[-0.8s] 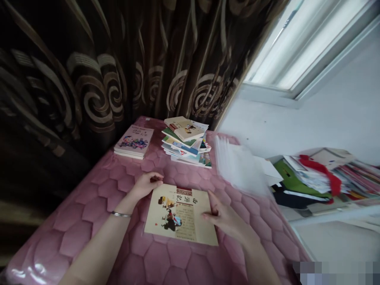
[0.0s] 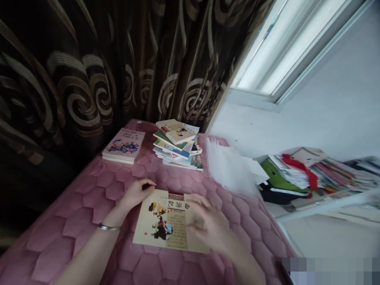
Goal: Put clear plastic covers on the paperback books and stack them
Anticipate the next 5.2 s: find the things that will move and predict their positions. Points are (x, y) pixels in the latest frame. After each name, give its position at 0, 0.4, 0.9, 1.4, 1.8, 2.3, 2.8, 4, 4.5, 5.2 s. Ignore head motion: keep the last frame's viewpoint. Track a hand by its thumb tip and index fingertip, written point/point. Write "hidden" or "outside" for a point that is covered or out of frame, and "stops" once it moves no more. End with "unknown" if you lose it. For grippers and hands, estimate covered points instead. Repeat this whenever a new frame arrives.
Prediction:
cream illustrated paperback book: (171, 220) (167, 219) (168, 218) (168, 219) (172, 214) stops
clear plastic book cover: (175, 199) (173, 197) (173, 198) (172, 198) (174, 197) (175, 191) (177, 186) (174, 175) (174, 172) (175, 171)
left hand: (153, 186)/(156, 186) (153, 186)/(156, 186) (153, 186)/(156, 186) (153, 186)/(156, 185) (153, 182)/(151, 188) (154, 181)/(152, 188) (148, 176)/(144, 171) (153, 178)/(149, 166) (153, 179)/(150, 168) (153, 178)/(151, 171)
right hand: (189, 227)/(185, 204) (177, 251)/(166, 227) (178, 250)/(166, 230) (181, 227)/(178, 234) (195, 198)/(194, 193) (162, 201)/(162, 186) (159, 205)/(161, 188) (161, 204)/(159, 191) stops

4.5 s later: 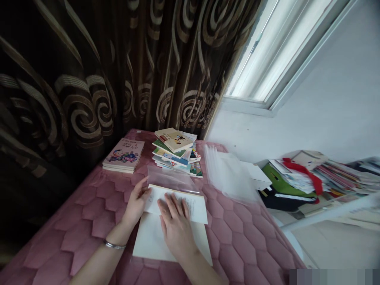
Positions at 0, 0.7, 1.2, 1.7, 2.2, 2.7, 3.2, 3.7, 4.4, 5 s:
right hand: (165, 215)/(158, 201) (163, 215)/(158, 201) (160, 217)/(157, 201) (195, 193)/(200, 184) (198, 192)/(198, 192) (198, 192)/(199, 193) (199, 192)/(199, 193) (199, 193)/(199, 189) (198, 192)/(194, 193) (196, 192)/(197, 200)

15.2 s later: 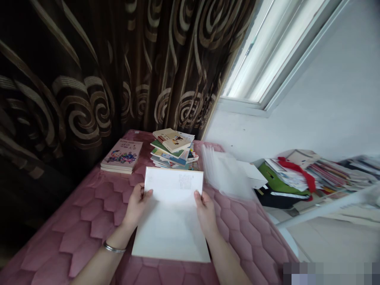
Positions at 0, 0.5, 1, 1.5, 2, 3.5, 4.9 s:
cream illustrated paperback book: (172, 212) (172, 212) (172, 211) (173, 210) (172, 209) (171, 211) (168, 227)
clear plastic book cover: (173, 179) (174, 179) (174, 177) (175, 176) (175, 176) (173, 179) (168, 193)
left hand: (153, 190)/(149, 188) (153, 189)/(149, 189) (155, 189)/(149, 186) (154, 188)/(149, 183) (154, 187)/(149, 182) (179, 260)/(186, 246) (168, 210)/(167, 197)
right hand: (195, 192)/(192, 197) (195, 192)/(194, 198) (195, 192)/(196, 200) (193, 191)/(196, 197) (193, 190)/(196, 198) (193, 190)/(194, 197) (189, 197)/(193, 190)

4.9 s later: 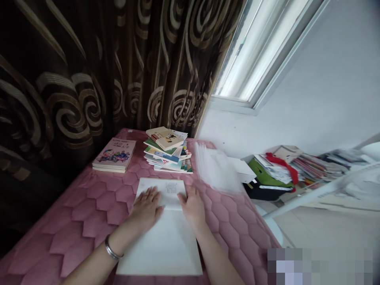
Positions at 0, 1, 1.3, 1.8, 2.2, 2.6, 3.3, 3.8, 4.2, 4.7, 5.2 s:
left hand: (161, 206)/(160, 194) (162, 198)/(164, 185) (157, 194)/(153, 180) (154, 194)/(153, 181) (156, 193)/(152, 180) (152, 191)/(143, 177) (160, 208)/(149, 194) (158, 209)/(150, 196) (156, 209)/(150, 195) (160, 206)/(150, 194) (183, 208)/(181, 196)
right hand: (181, 193)/(186, 187) (167, 201)/(166, 195) (167, 201)/(166, 195) (148, 190)/(154, 180) (165, 191)/(173, 181) (170, 191)/(179, 182) (146, 187)/(156, 181) (135, 190)/(144, 187) (137, 178)/(146, 177) (180, 188)/(185, 194) (182, 188)/(187, 191)

